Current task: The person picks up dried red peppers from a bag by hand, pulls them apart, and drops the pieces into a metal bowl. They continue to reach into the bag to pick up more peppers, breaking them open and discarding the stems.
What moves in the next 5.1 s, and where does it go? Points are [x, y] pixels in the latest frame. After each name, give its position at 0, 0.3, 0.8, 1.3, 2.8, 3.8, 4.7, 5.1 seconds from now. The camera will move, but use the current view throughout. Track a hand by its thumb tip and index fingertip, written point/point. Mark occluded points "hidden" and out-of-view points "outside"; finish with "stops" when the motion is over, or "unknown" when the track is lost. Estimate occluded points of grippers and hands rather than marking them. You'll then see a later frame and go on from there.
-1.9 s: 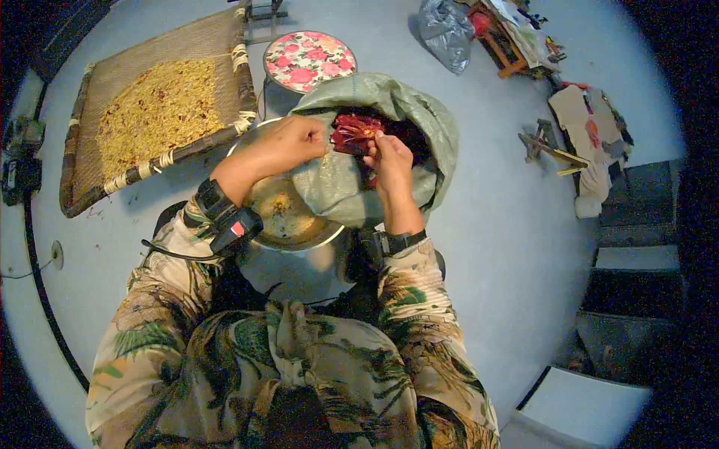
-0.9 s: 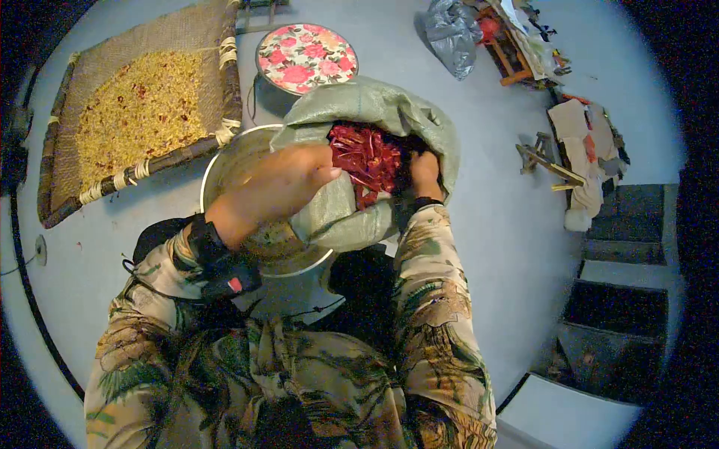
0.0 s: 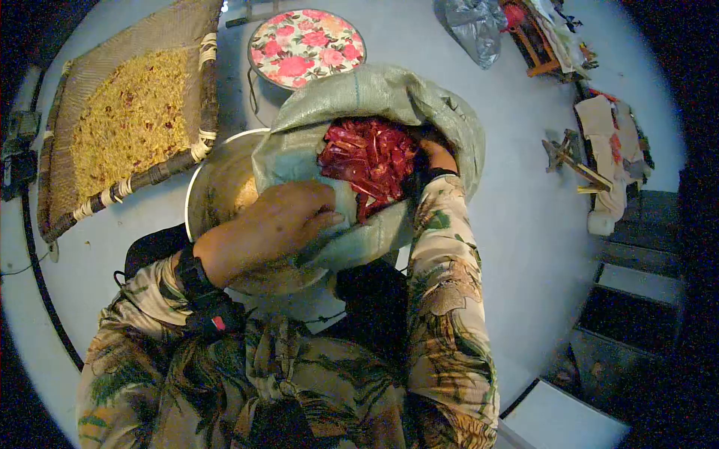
green woven sack: [368, 163] [367, 161] [353, 168] [349, 185] [355, 201] stops
handful of dried red peppers: hidden hidden [409, 145] [392, 159] [364, 161] [344, 172] [332, 172] [338, 174]
left hand: [336, 221]/[328, 210] [336, 218]/[327, 206] [330, 218]/[319, 208] [320, 214]/[308, 201] [302, 163]/[305, 139] [325, 177]/[332, 151] [319, 183]/[320, 158] [326, 190]/[326, 162]
right hand: [412, 136]/[406, 127] [415, 141]/[409, 132] [403, 154]/[403, 137] [382, 177]/[389, 149] [373, 176]/[383, 161] [380, 166]/[369, 166] [340, 176]/[337, 173] [345, 178]/[338, 176]

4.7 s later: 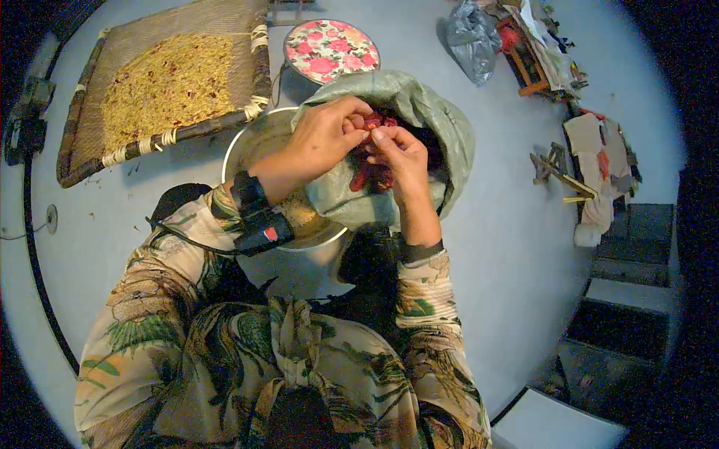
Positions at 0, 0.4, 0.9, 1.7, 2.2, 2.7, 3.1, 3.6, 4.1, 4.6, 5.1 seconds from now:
handful of dried red peppers: [372, 128] [376, 130] [373, 131] [426, 137] hidden hidden hidden hidden hidden hidden hidden
left hand: [364, 132]/[366, 115] [367, 139]/[368, 120] [365, 133]/[366, 116] [360, 123]/[361, 114] [357, 127]/[359, 117] [355, 127]/[356, 117] [355, 127]/[355, 117] [355, 129]/[356, 118] [356, 130]/[356, 120] [361, 134]/[361, 127] [363, 139]/[364, 131]
right hand: [376, 132]/[372, 132] [380, 133]/[374, 134] [375, 135]/[373, 137] [429, 135]/[427, 139] [404, 152]/[409, 153] [390, 166]/[400, 154] [408, 149]/[417, 148] [421, 157]/[426, 157] [404, 173]/[418, 164] [416, 158]/[416, 149] [418, 150]/[415, 140]

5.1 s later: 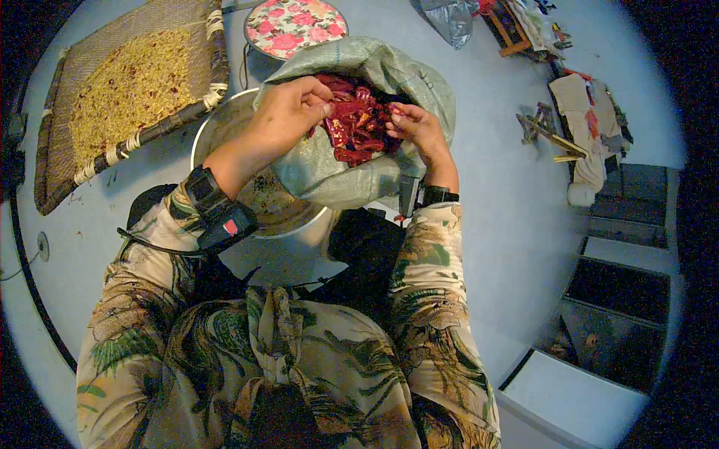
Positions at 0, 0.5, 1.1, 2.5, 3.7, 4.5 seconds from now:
dried red pepper piece: hidden hidden hidden hidden [384, 127] [368, 106]
left hand: [329, 110]/[330, 102] [329, 114]/[331, 106] [329, 114]/[329, 110] [333, 121]/[334, 115] [333, 120]/[330, 115] [350, 118]/[345, 104]
right hand: [395, 116]/[391, 106] [396, 106]/[398, 92] [396, 136]/[401, 130] [409, 105]/[402, 100] [382, 124]/[386, 129] [376, 99]/[376, 107]

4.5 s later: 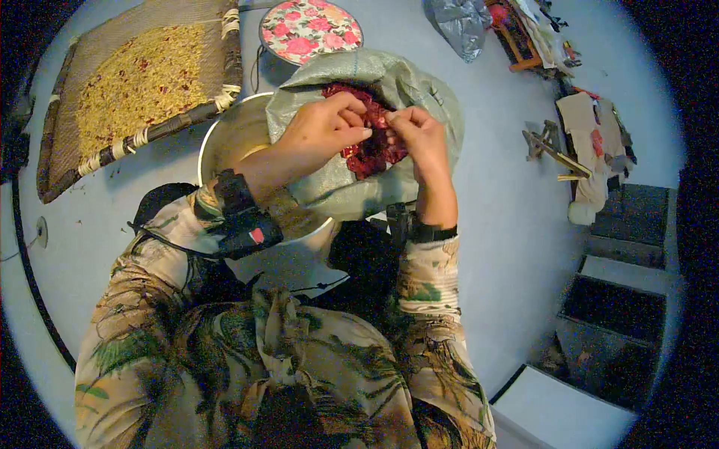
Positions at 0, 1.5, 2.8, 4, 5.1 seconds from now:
dried red pepper piece: [382, 120] [357, 114] [348, 114] stops
left hand: [364, 132]/[359, 118] [347, 112]/[347, 79] [340, 111]/[344, 69] [336, 113]/[344, 68] [333, 111]/[340, 63]
right hand: [391, 114]/[389, 122] [365, 111]/[362, 116] [355, 116]/[351, 119] [345, 118]/[344, 120] [347, 114]/[345, 117]

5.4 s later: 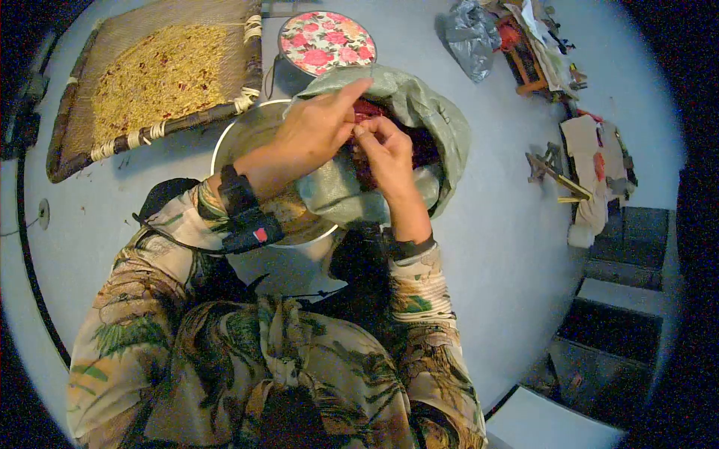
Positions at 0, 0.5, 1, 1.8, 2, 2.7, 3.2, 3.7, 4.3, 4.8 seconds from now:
green woven sack: [382, 143] [382, 143] [382, 143] [382, 143] [382, 143] [382, 139] [386, 132] [384, 117] [381, 99] [379, 100]
dried red pepper piece: [356, 127] [351, 127] [350, 127] [406, 132] [394, 131] hidden hidden hidden hidden hidden
left hand: [350, 125]/[365, 83] [346, 127]/[358, 75] [344, 122]/[355, 75] [329, 105]/[335, 73] [328, 103]/[335, 73] [320, 106]/[316, 86] [330, 62]/[329, 63] [330, 43]/[332, 49] stops
right hand: [358, 130]/[357, 131] [353, 128]/[351, 131] [353, 127]/[351, 134] [409, 130]/[411, 133] [397, 129]/[399, 128] [355, 127]/[359, 109] [410, 122]/[416, 123] [388, 112]/[399, 107] [353, 65]/[361, 57] [362, 67]/[370, 59]

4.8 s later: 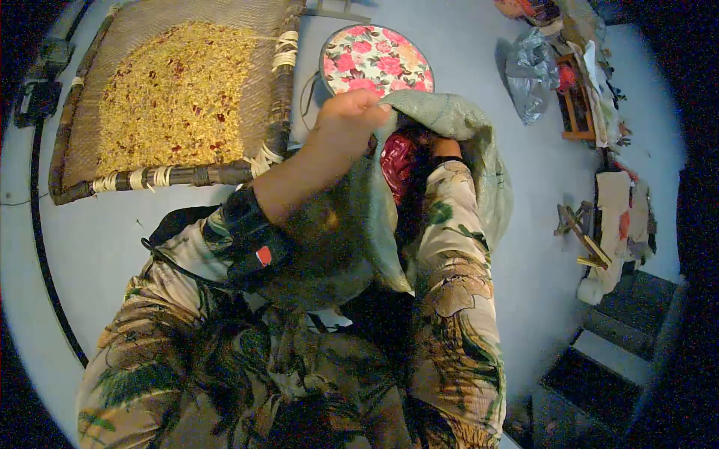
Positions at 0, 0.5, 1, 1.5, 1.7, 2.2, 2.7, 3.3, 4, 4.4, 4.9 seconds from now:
green woven sack: [429, 180] [436, 188] [427, 208] [418, 205] stops
cluster of dried red peppers: hidden hidden hidden [409, 246] [403, 233] [402, 214] [419, 222] [422, 240] [412, 240] stops
left hand: [386, 109]/[385, 116] [390, 102]/[395, 112] [382, 123]/[390, 89] [370, 168]/[396, 136] [367, 176]/[392, 142] [379, 198]/[393, 174] [412, 221]/[404, 210] [406, 246]/[412, 213] [393, 244]/[405, 210] [396, 243]/[405, 210] [397, 238]/[404, 211]
right hand: [416, 112]/[426, 102] [431, 157]/[429, 139] [416, 240]/[421, 214] [407, 271]/[421, 230] [407, 237]/[424, 221] [401, 228]/[406, 219] [417, 231]/[424, 218] [412, 256]/[430, 240] [411, 255]/[407, 243] [424, 253]/[418, 258] [414, 256]/[410, 256]

